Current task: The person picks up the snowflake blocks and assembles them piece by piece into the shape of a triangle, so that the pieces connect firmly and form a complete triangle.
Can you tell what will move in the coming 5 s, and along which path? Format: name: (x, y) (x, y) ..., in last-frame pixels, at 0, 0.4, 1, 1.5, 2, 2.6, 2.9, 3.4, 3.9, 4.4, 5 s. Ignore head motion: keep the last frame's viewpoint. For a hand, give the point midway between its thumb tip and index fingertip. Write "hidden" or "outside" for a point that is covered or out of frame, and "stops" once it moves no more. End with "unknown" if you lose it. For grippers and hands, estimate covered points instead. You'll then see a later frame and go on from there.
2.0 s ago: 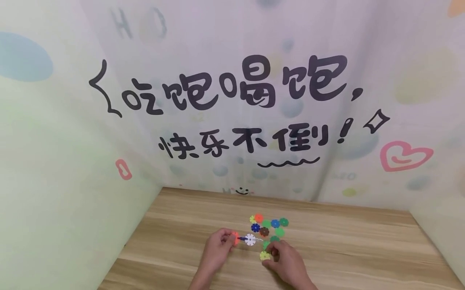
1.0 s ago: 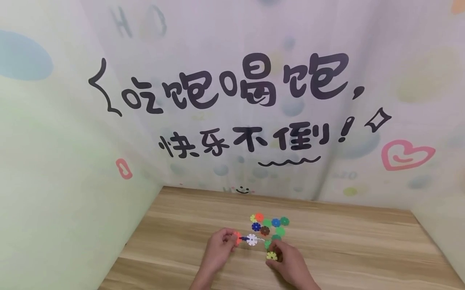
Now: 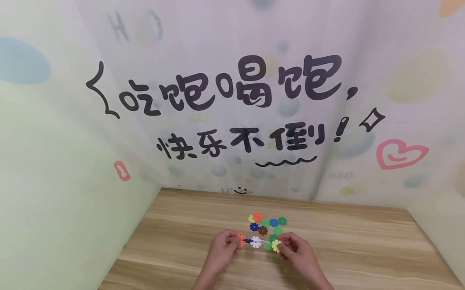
yellow snowflake block: (276, 246) (274, 245) (276, 246) (275, 249) (274, 243) (265, 236) stops
right hand: (276, 242) (274, 241) (276, 242) (275, 245) (274, 239) (281, 232) (282, 230) (275, 232) (271, 236) (273, 239) (276, 240)

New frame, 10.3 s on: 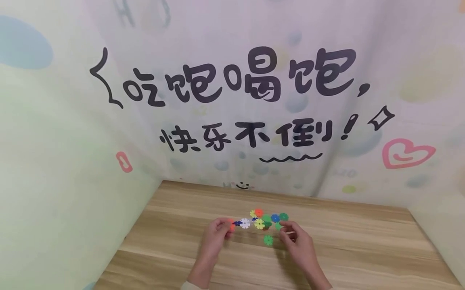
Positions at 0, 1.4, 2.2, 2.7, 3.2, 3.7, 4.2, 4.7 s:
yellow snowflake block: (259, 224) (251, 218) (252, 219) (253, 220) (253, 220) (255, 221) (255, 221) (259, 227)
dark green snowflake block: (267, 225) (258, 218) (260, 219) (260, 219) (260, 220) (262, 221) (263, 222) (266, 228)
bright green snowflake block: (268, 240) (268, 240) (268, 239) (268, 239) (270, 240) (271, 241) (271, 242) (279, 242)
left hand: (231, 221) (223, 218) (224, 218) (224, 218) (226, 219) (226, 219) (227, 219) (231, 221)
right hand: (279, 226) (265, 239) (265, 240) (266, 241) (267, 241) (267, 241) (268, 242) (278, 240)

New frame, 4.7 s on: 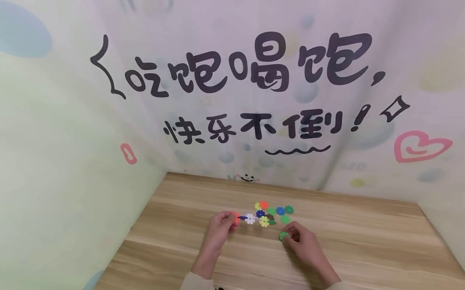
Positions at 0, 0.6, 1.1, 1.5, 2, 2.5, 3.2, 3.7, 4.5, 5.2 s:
orange, blue and white snowflake block chain: (248, 218) (258, 237) (270, 251) (274, 254) (273, 255) (271, 256) (268, 252) (260, 248) (261, 248) (264, 252)
yellow snowflake block: (264, 221) (270, 252) (276, 274) (276, 279) (275, 280) (273, 280) (269, 274) (262, 269) (264, 270) (266, 271)
dark green snowflake block: (272, 222) (277, 261) (280, 287) (278, 288) (276, 289) (274, 288) (270, 284) (264, 281) (265, 281) hidden
bright green snowflake block: (284, 236) (286, 231) (280, 232) (280, 235) (280, 237) (276, 237) (273, 234) (266, 229) (267, 229) (270, 234)
left hand: (236, 214) (248, 223) (265, 230) (270, 232) (272, 234) (270, 233) (265, 231) (257, 227) (258, 228) (262, 232)
right hand: (283, 233) (286, 229) (281, 231) (283, 234) (282, 236) (278, 237) (275, 233) (294, 207) (294, 206) (288, 210)

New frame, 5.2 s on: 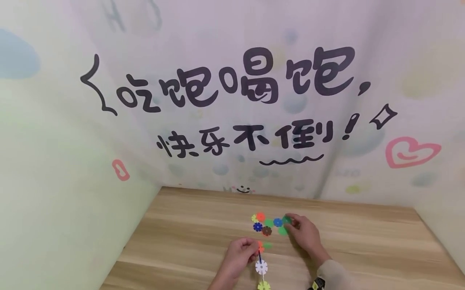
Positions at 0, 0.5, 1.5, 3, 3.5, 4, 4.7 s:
teal green snowflake block: (287, 220) (287, 222) (289, 233) (275, 246) stops
right hand: (285, 220) (286, 221) (291, 230) (274, 242) stops

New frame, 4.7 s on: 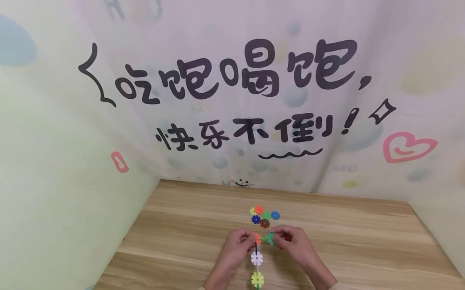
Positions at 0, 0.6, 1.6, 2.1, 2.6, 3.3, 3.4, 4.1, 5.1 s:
right hand: (270, 234) (270, 235) (281, 219) (283, 222) (279, 227) (281, 228) (281, 228) (282, 230) (282, 234)

